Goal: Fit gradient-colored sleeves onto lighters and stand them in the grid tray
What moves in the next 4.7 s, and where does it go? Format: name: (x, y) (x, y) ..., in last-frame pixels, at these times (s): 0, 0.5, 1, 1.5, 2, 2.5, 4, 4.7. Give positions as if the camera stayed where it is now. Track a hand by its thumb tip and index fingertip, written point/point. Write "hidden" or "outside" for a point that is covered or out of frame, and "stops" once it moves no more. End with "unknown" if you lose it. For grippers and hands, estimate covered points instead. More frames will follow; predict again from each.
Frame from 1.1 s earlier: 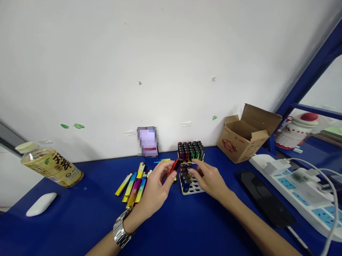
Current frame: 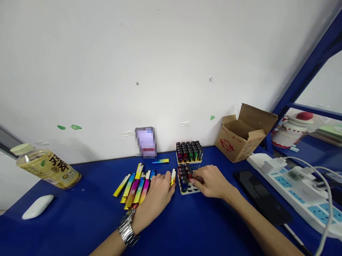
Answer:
silver-gold gradient lighter: (173, 177) (170, 180) (182, 180) (214, 161) (209, 168) (206, 170) (194, 175) hidden
blue-gold gradient lighter: (161, 161) (161, 161) (161, 161) (162, 161) (167, 156) (164, 158) (169, 157) (192, 178)
left hand: (172, 183)/(171, 183) (170, 185)/(168, 188) (182, 188)/(179, 194) (157, 161)/(159, 160) (168, 153)/(164, 155) (169, 153)/(169, 167) (172, 158)/(175, 160) (180, 164)/(183, 165)
right hand: (192, 179)/(200, 184) (192, 178)/(197, 186) (187, 180)/(184, 182) (209, 158)/(206, 162) (207, 155)/(203, 175) (202, 163)/(204, 178) (193, 173)/(190, 175) (197, 173)/(196, 180)

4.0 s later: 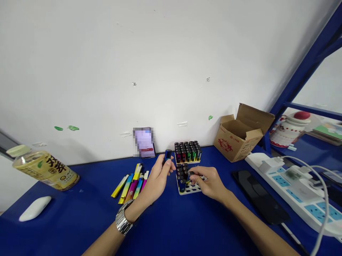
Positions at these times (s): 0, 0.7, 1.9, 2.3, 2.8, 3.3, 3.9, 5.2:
white grid tray: (190, 186) (190, 186) (190, 186) (190, 185) (190, 184) (183, 182) stops
blue-gold gradient lighter: (167, 157) (190, 179) (189, 182) (188, 183) (188, 183) hidden hidden hidden
blue-gold gradient lighter: (153, 193) (153, 193) (153, 193) (152, 175) (157, 174) (163, 172) (165, 167) (201, 168)
blue-gold gradient lighter: hidden hidden hidden hidden hidden (149, 160) hidden (175, 168)
left hand: (170, 158)/(174, 160) (178, 164)/(181, 165) (166, 165)/(165, 171) (159, 189)/(157, 190) (153, 173)/(151, 176) (155, 164)/(150, 168) (163, 169)/(160, 169) (181, 166)/(177, 178)
right hand: (191, 174)/(188, 176) (195, 173)/(194, 180) (193, 179)/(193, 187) (188, 190)/(202, 192) (196, 193)/(203, 190) (182, 186)/(186, 186) (182, 185)/(185, 191) (193, 166)/(201, 176)

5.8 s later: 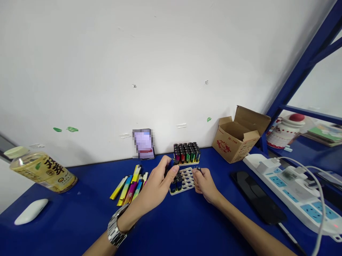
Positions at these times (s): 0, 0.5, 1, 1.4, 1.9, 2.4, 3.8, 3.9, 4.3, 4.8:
blue-gold gradient lighter: (199, 171) (197, 172) (197, 170) (188, 167) (179, 167) hidden hidden hidden hidden hidden
blue-gold gradient lighter: (172, 166) (165, 172) (165, 171) (162, 166) (166, 160) (187, 163) (186, 170) (186, 170) hidden hidden
blue-gold gradient lighter: (137, 191) (137, 191) (137, 191) hidden hidden hidden hidden hidden (174, 180) (197, 165)
magenta-gold gradient lighter: hidden hidden hidden hidden hidden hidden (143, 187) (145, 186) (161, 181) (166, 172)
left hand: (176, 165)/(175, 172) (171, 169)/(162, 182) (169, 169)/(161, 183) (173, 165)/(164, 172) (168, 164)/(170, 160) (177, 170)/(177, 159) (141, 185)/(139, 185) (140, 186)/(140, 189) (175, 174)/(174, 178) (181, 167)/(177, 164)
right hand: (189, 169)/(199, 179) (187, 169)/(196, 182) (191, 167)/(195, 180) (190, 164)/(187, 162) (181, 169)/(177, 163) (191, 162)/(189, 162) (188, 173)/(185, 168) (189, 173)/(185, 168) (178, 182)/(178, 179) (190, 166)/(188, 161)

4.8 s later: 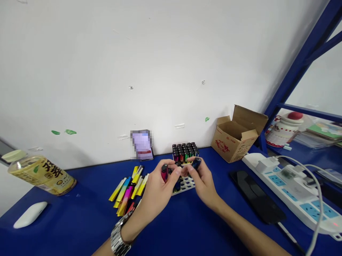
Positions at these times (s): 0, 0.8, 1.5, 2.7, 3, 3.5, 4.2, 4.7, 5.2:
blue-gold gradient lighter: (195, 165) (189, 170) (195, 170) (187, 167) (187, 170) (182, 172) (181, 171) hidden hidden
magenta-gold gradient lighter: (165, 173) (159, 174) (158, 173) (159, 165) (159, 165) (161, 164) (167, 168) (181, 174) (186, 176)
left hand: (179, 167)/(176, 165) (169, 169)/(161, 184) (166, 171)/(159, 182) (170, 163)/(163, 171) (168, 163)/(163, 170) (167, 164)/(168, 168) (174, 167)/(177, 163) (181, 177)/(179, 177) (169, 167)/(170, 169)
right hand: (189, 167)/(187, 161) (183, 171)/(184, 175) (189, 170)/(197, 179) (189, 169)/(182, 163) (192, 171)/(184, 166) (191, 174)/(180, 168) (191, 172)/(179, 166) (192, 170)/(189, 172) (193, 170)/(189, 172)

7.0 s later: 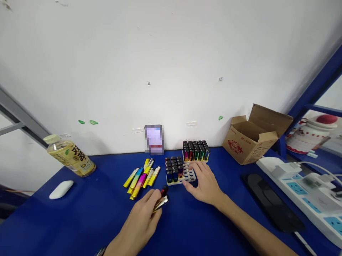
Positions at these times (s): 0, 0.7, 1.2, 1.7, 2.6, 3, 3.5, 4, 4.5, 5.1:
red-gold gradient lighter: (164, 191) (199, 167) (199, 173) (197, 174) (196, 172) (185, 175) (182, 176) stops
silver-gold gradient lighter: (160, 203) (174, 185) (177, 196) (177, 194) (177, 194) (180, 195) (181, 192) (184, 190) (185, 163) (185, 163)
left hand: (158, 202)/(163, 204) (180, 182)/(181, 192) (186, 191)/(175, 207) (187, 193)/(175, 204) (188, 189)/(175, 203) (190, 191)/(176, 204) (190, 193)/(180, 200) (190, 198)/(189, 193) (191, 199)/(191, 201) (191, 200)/(192, 203)
right hand: (185, 181)/(188, 173) (195, 165)/(197, 175) (192, 172)/(200, 181) (190, 173)/(199, 183) (196, 170)/(191, 171) (188, 174)/(184, 174) (187, 175)/(184, 179) (190, 181)/(189, 186) (189, 158)/(187, 159) (189, 159)/(187, 161)

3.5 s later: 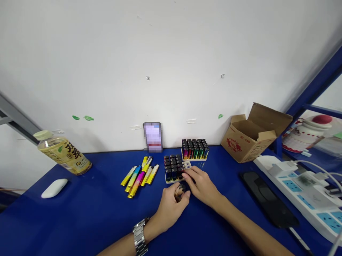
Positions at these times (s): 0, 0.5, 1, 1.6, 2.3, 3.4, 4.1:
silver-gold gradient lighter: (180, 191) (183, 189) (184, 161) (184, 161) (183, 164) (183, 163) (184, 161)
left hand: (189, 191)/(179, 198) (189, 196)/(188, 191) (190, 197)/(190, 199) (190, 198)/(191, 201) (190, 198)/(191, 202) (189, 198)/(192, 202) (180, 195)/(183, 198)
right hand: (186, 173)/(183, 177) (190, 179)/(188, 184) (188, 156)/(186, 157) (188, 157)/(186, 159) (180, 172)/(185, 178) (189, 170)/(182, 172) (188, 174)/(187, 167)

